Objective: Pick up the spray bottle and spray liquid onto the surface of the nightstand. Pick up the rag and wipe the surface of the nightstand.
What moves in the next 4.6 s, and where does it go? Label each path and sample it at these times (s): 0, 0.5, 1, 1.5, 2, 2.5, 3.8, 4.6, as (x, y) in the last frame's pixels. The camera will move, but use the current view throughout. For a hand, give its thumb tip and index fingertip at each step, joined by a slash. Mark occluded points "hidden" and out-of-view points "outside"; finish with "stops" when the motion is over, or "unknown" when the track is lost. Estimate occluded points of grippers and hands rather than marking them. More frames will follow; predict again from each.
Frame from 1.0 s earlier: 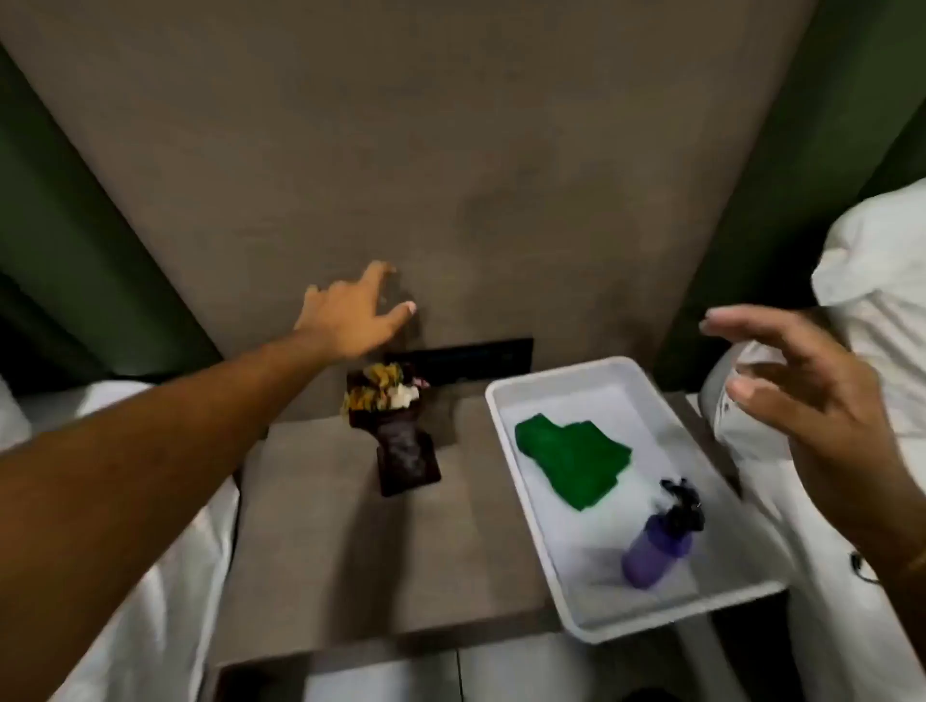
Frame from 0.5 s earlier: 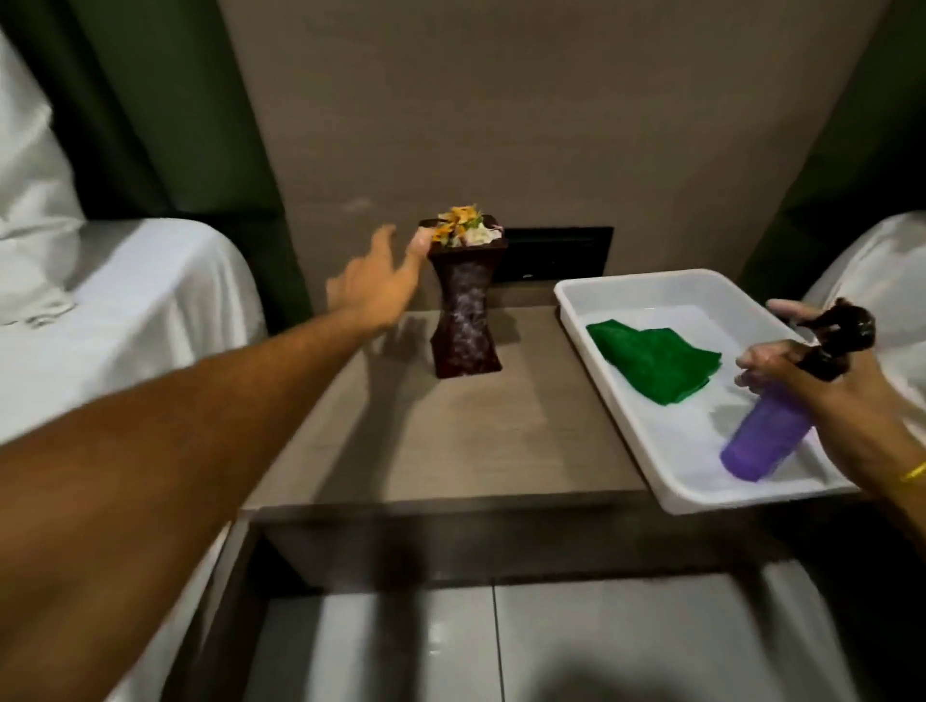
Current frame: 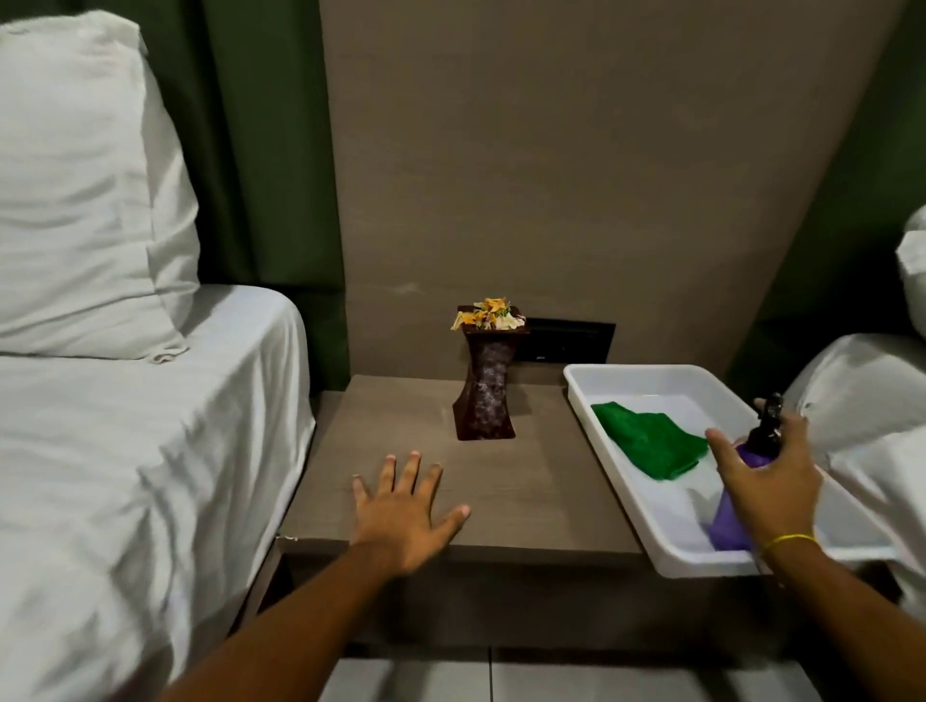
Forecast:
purple spray bottle: (747, 485) (611, 455) (575, 470) (572, 472) (588, 511) (634, 438) (753, 486) (753, 486)
green rag: (651, 439) (651, 439) (651, 439) (651, 439) (651, 439) (651, 439) (643, 446) (642, 388)
left hand: (465, 503)/(436, 457) (466, 499)/(444, 450) (467, 498)/(445, 449) (466, 496)/(445, 449) (466, 495)/(446, 450) (466, 498)/(445, 452) (472, 504)/(452, 453) (519, 297)/(492, 288)
right hand: (711, 434)/(756, 412) (569, 405)/(568, 382) (538, 428)/(533, 411) (537, 435)/(535, 425) (550, 468)/(544, 450) (608, 398)/(614, 371) (613, 432)/(623, 421) (663, 377)/(666, 367)

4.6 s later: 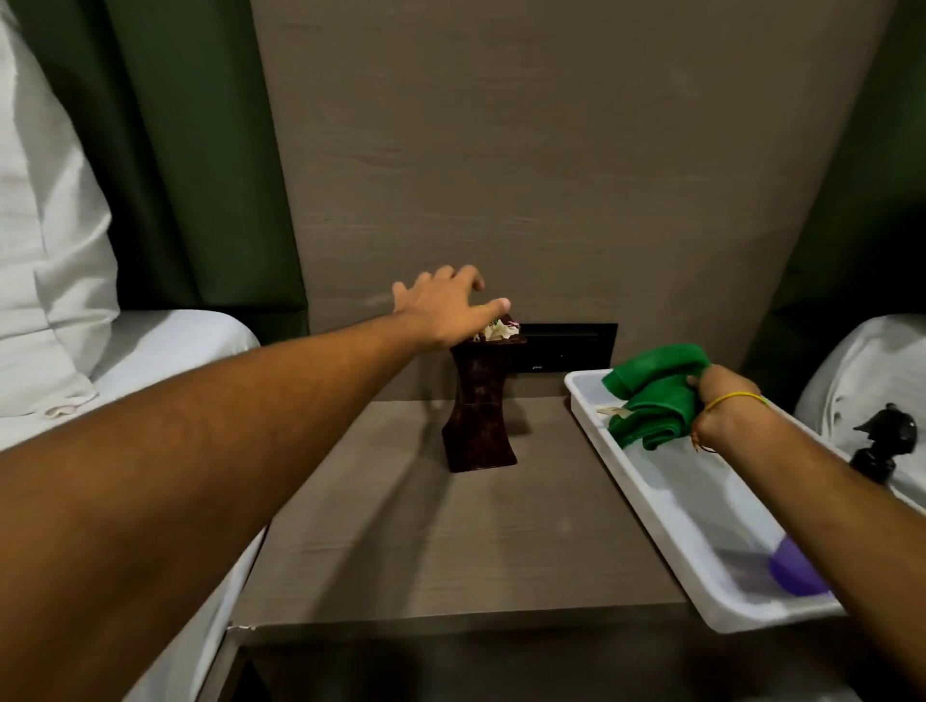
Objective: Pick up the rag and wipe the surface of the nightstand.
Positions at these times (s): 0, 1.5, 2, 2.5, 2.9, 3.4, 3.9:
green rag: (655, 395) (455, 452) (493, 446) (541, 351) (518, 411) (527, 488) (494, 493)
left hand: (510, 301)/(477, 293) (516, 315)/(503, 323) (517, 315)/(503, 324) (514, 314)/(500, 323) (516, 314)/(504, 322) (509, 315)/(495, 324) (513, 316)/(500, 331)
right hand: (684, 383)/(684, 371) (457, 470)/(445, 464) (520, 421)/(503, 409) (543, 364)/(551, 353) (477, 428)/(522, 398) (491, 481)/(500, 459) (512, 485)/(477, 469)

